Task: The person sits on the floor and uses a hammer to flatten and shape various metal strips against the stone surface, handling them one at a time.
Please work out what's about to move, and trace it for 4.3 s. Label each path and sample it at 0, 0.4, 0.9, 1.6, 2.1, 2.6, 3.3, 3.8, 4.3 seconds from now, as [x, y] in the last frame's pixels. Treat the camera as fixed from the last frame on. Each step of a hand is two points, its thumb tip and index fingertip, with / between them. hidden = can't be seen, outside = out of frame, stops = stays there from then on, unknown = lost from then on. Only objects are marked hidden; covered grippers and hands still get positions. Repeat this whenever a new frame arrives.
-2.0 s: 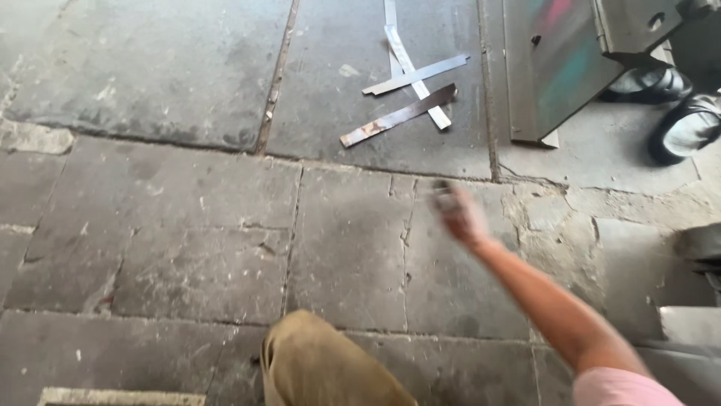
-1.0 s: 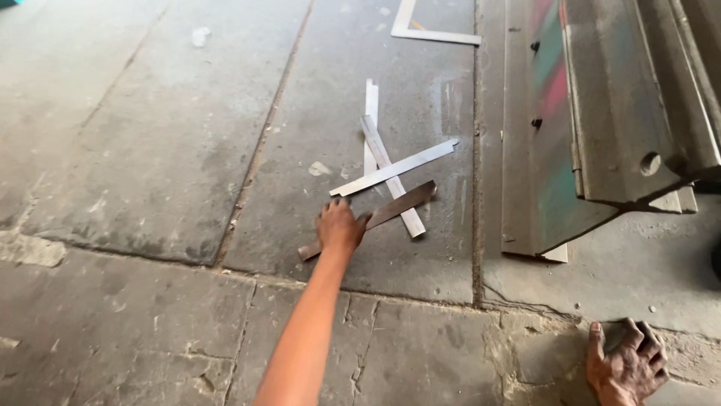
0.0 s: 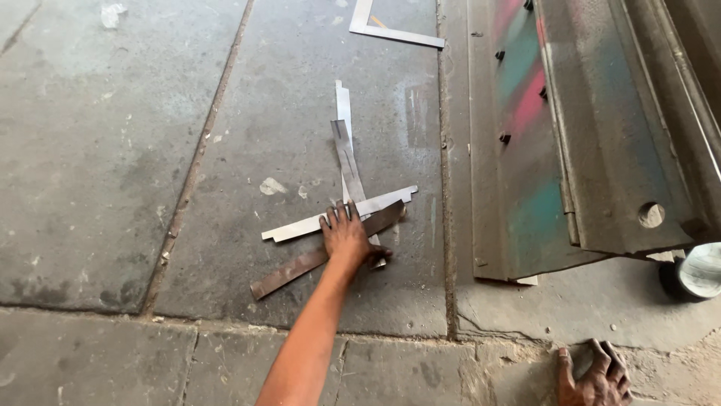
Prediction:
rusty metal strip: [327, 251] [339, 251] [341, 241] [330, 200] [178, 323] outside outside outside outside
notched silver strip with rust spot: [338, 217] [341, 226] [344, 237] [324, 211] [226, 289] [96, 395] stops
notched silver strip: [346, 138] [346, 138] [346, 138] [360, 127] [208, 280] [145, 320] stops
curved silver strip: [356, 194] [371, 183] [392, 191] [368, 160] [213, 300] [128, 360] stops
left hand: [386, 245]/[345, 199] [350, 232]/[341, 222] [361, 226]/[349, 213] [347, 183]/[338, 176] [145, 334]/[141, 313] outside outside outside outside

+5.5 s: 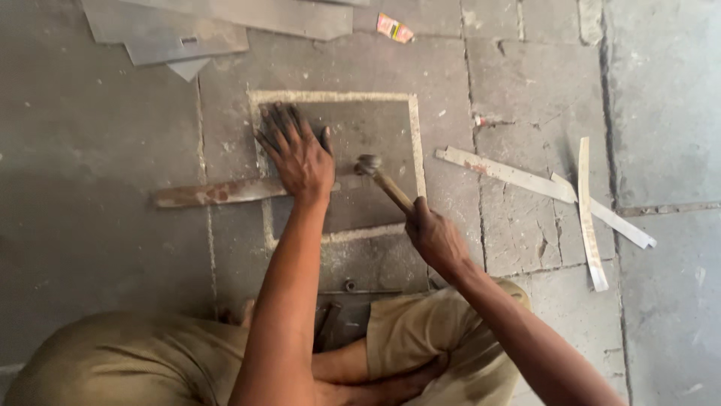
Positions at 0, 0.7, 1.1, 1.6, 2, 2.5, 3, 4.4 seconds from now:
rusty metal strip: [261, 189] [265, 185] [267, 184] [312, 230] [310, 220] [323, 226] [331, 221] [317, 173]
ball-peen hammer: [394, 193] [404, 195] [451, 201] [461, 221] stops
left hand: [326, 127]/[289, 102] [324, 123]/[286, 97] [285, 192]/[272, 157] [338, 247]/[334, 229] [336, 221]/[330, 211] [357, 243]/[337, 226] [360, 237]/[342, 218] [357, 216]/[339, 198]
right hand: [411, 216]/[421, 216] [414, 224]/[426, 221] [454, 211]/[468, 190] [425, 216]/[407, 230] [413, 209]/[405, 233] [441, 201]/[417, 204] [412, 217]/[403, 214] [388, 228]/[382, 247]

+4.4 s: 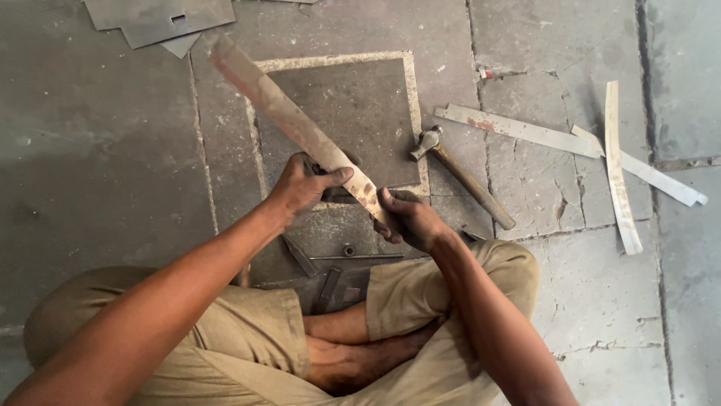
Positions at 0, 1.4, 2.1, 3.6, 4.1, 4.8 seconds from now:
rusty metal strip: [306, 134] [343, 167] [342, 165] [342, 130] [344, 120] [332, 79]
ball-peen hammer: [460, 175] [396, 98] [390, 145] [382, 176] [424, 153] [384, 178]
left hand: [350, 177]/[336, 162] [341, 172]/[347, 102] [344, 166]/[347, 97] [338, 138]/[342, 57] [330, 187]/[327, 191] [345, 135]/[311, 128]
right hand: [384, 188]/[379, 208] [397, 119]/[397, 78] [401, 173]/[393, 141] [405, 200]/[390, 175] [433, 174]/[436, 140] [402, 198]/[393, 166]

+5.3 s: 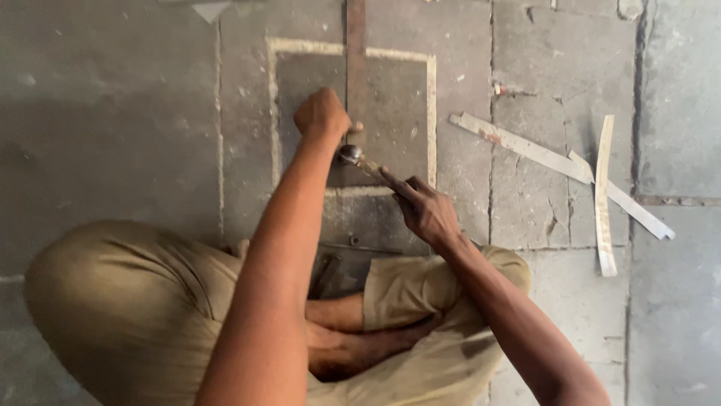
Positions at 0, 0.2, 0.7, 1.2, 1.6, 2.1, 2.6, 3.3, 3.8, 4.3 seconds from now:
rusty metal strip: [356, 65] [357, 68] [358, 75] [415, 132] [415, 134] [403, 147] [395, 126] [386, 129] [403, 157] [400, 167]
ball-peen hammer: [385, 177] [407, 180] [485, 173] [504, 177] stops
left hand: [358, 124]/[332, 121] [358, 125]/[333, 123] [358, 132]/[352, 128] [402, 151]/[396, 150] [398, 139]/[395, 134] [396, 145]/[394, 153] [408, 152]/[400, 152] [398, 145]/[390, 145] [404, 165]/[402, 173] [294, 207]/[295, 207]
right hand: [399, 196]/[386, 172] [415, 198]/[409, 171] [479, 170]/[487, 156] [444, 187]/[439, 178] [476, 189]/[464, 182] [454, 196]/[453, 183] [473, 177]/[458, 188] [464, 182]/[460, 170] [476, 175]/[471, 163] [468, 169]/[465, 158]

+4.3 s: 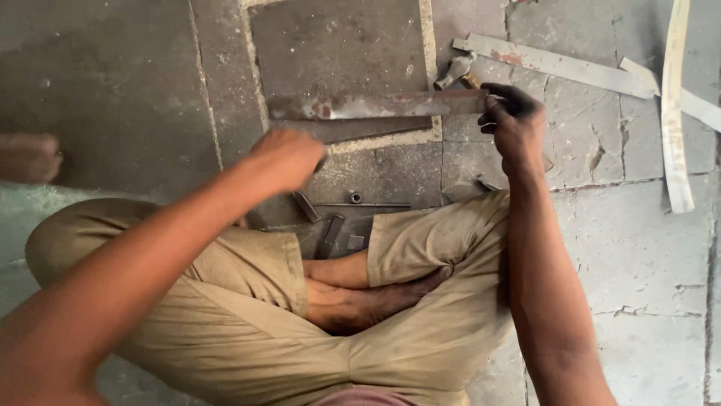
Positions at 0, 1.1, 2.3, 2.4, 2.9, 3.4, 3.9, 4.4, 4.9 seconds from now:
rusty metal strip: [381, 106] [300, 129] [300, 129] [326, 126] [392, 105] [403, 101] stops
ball-peen hammer: [479, 90] [484, 100] [457, 82] [412, 76] [462, 70] [420, 44] [473, 100] [395, 146] [333, 127]
dark steel chisel: [302, 203] [394, 103] [327, 48] [266, 29] [251, 55] [298, 104] [297, 108] [308, 122] [306, 221]
left hand: [299, 169]/[301, 169] [409, 114]/[400, 109] [362, 51]/[349, 40] [311, 43]/[304, 43] [293, 65]/[286, 63] [330, 120]/[322, 117] [333, 117]/[326, 110] [324, 141]/[317, 132] [266, 103]/[269, 92]
right hand: [487, 100]/[483, 87] [493, 125]/[508, 104] [454, 123]/[473, 113] [414, 113]/[424, 105] [482, 88]/[484, 80] [424, 87]/[444, 92] [539, 83]/[527, 85] [412, 180]/[429, 167] [369, 155]/[374, 129]

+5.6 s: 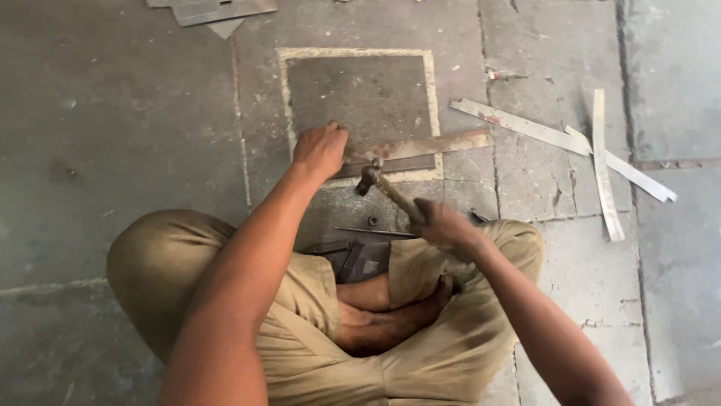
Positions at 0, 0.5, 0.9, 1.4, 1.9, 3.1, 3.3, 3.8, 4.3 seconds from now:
rusty metal strip: [415, 147] [377, 123] [383, 115] [387, 113] [385, 112] [390, 115] [388, 123] stops
ball-peen hammer: [400, 201] [390, 186] [357, 182] [336, 177] [451, 186] [463, 190] [463, 190] [456, 183] [616, 159]
small metal nut: [372, 220] [372, 220] [372, 220] [372, 220] [372, 220] [333, 154] hidden hidden hidden
thin metal punch: [375, 231] [375, 231] [375, 231] [375, 231] [375, 231] [375, 231] [375, 231] [375, 231] [335, 130]
left hand: [332, 147]/[337, 142] [321, 145]/[298, 142] [331, 137]/[317, 130] [341, 150]/[315, 126] [335, 157]/[324, 139] [327, 136]/[321, 132] [326, 148]/[320, 142] [347, 195]/[347, 197] [335, 134]/[327, 120]
right hand: [410, 225]/[416, 218] [402, 213]/[412, 197] [379, 206]/[393, 187] [369, 205]/[370, 169] [455, 196]/[462, 181] [344, 170]/[343, 150] [416, 170]/[417, 152] [438, 181]/[447, 171] [538, 159]/[548, 138]

